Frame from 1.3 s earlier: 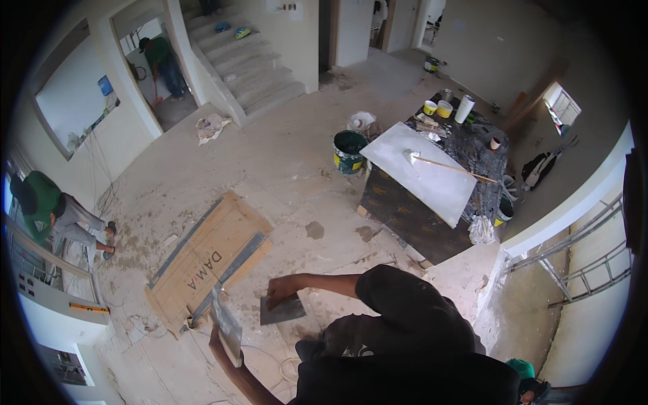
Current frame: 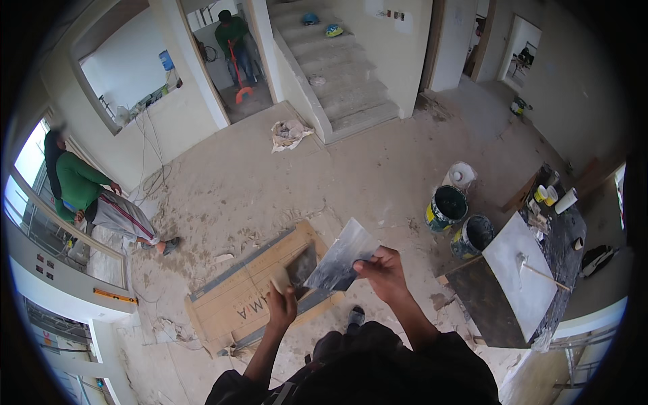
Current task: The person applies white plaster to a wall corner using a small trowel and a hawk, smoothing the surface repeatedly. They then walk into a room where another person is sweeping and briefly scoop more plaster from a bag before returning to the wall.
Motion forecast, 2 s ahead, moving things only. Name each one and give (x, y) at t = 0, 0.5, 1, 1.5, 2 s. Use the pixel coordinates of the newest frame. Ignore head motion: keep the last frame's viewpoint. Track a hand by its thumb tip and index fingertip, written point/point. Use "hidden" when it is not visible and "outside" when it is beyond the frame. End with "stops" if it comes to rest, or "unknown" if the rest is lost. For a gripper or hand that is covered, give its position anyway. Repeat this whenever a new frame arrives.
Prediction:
wide plastering blade with wooden grip: (295, 272) (310, 159) (342, 119) (382, 106) (437, 111)
small flat metal scraper: (342, 256) (353, 163) (409, 91) (413, 266) (448, 114)
left hand: (287, 286)/(283, 273) (296, 159)/(295, 159) (339, 119)/(333, 116) (380, 96)/(375, 100) (434, 100)/(432, 108)
right hand: (354, 263)/(352, 259) (365, 177)/(360, 167) (421, 103)/(422, 102) (416, 268)/(416, 272) (447, 118)/(444, 119)

